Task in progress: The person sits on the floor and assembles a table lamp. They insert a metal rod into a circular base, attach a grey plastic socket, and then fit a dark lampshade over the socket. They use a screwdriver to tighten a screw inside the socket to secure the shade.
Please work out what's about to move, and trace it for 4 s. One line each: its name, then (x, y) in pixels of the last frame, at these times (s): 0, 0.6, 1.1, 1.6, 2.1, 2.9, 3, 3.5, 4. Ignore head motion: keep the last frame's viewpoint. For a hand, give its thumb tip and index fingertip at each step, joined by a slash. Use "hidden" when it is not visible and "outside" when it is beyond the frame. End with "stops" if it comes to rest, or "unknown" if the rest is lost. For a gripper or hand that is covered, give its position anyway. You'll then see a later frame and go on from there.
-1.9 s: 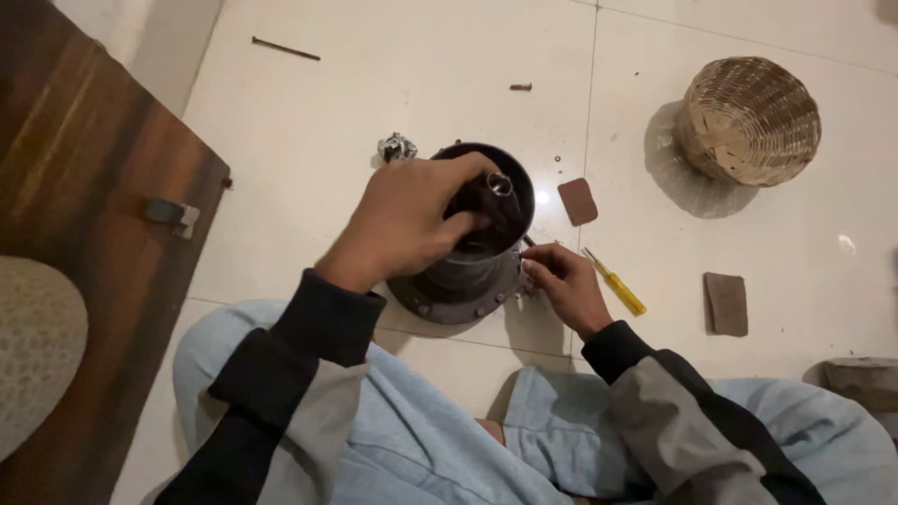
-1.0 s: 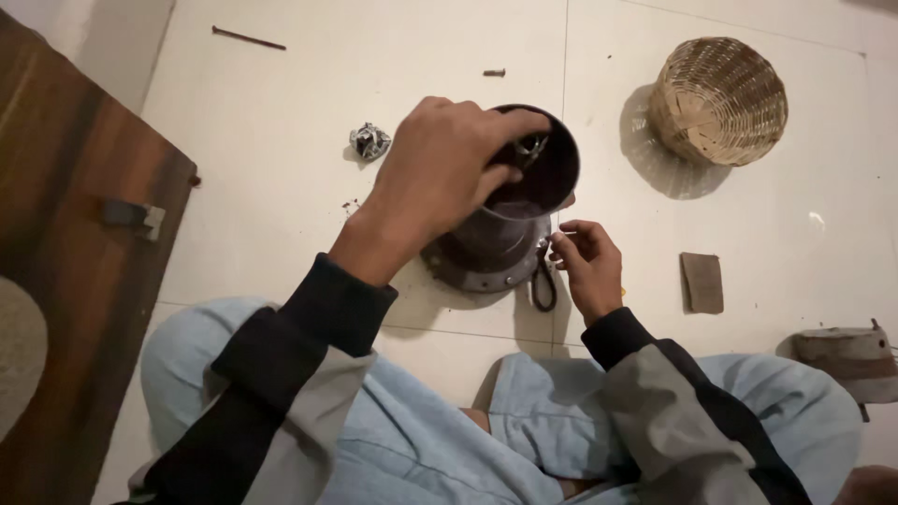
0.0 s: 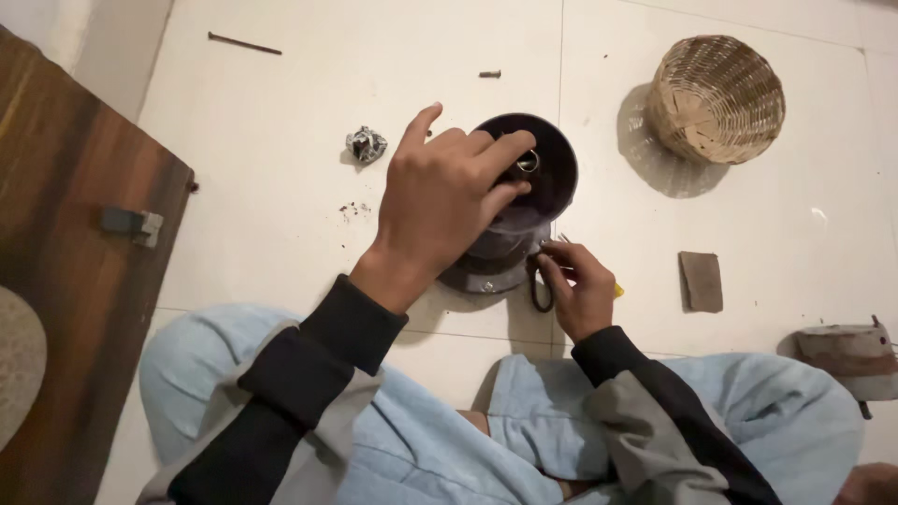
left hand: (521, 186)/(524, 138) (509, 197)/(510, 155) (510, 196)/(509, 151) (524, 208)/(526, 167) (523, 204)/(524, 163) (511, 192)/(509, 150) stops
right hand: (544, 260)/(547, 247) (535, 266)/(538, 258) (533, 267)/(535, 259) (529, 280)/(528, 270) (529, 272)/(537, 265) (528, 268)/(540, 263) (527, 269)/(538, 262) (530, 268)/(540, 264) (526, 270)/(539, 253)

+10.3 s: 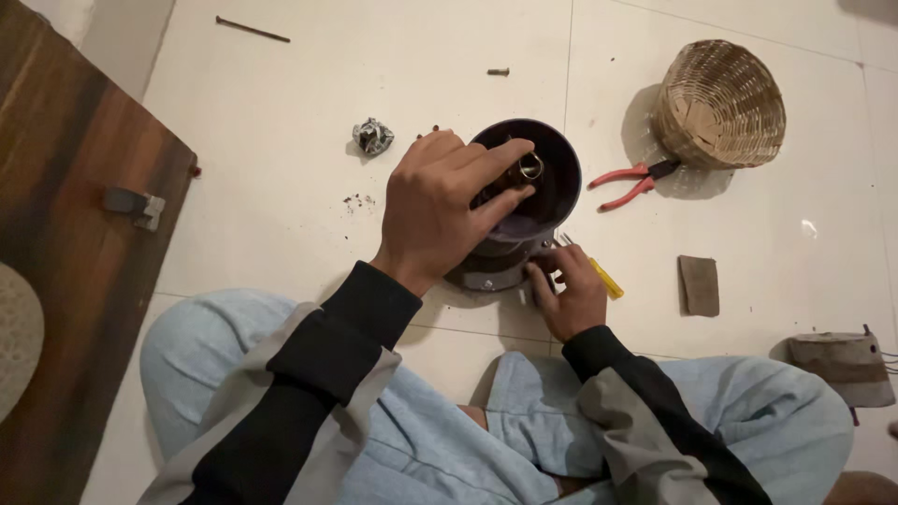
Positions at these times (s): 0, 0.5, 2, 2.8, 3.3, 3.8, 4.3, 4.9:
left hand: (524, 188)/(526, 144) (525, 189)/(525, 144) (528, 190)/(527, 142) (530, 188)/(532, 136) (536, 190)/(512, 120) (549, 195)/(514, 127) (537, 197)/(503, 124) (540, 198)/(548, 144)

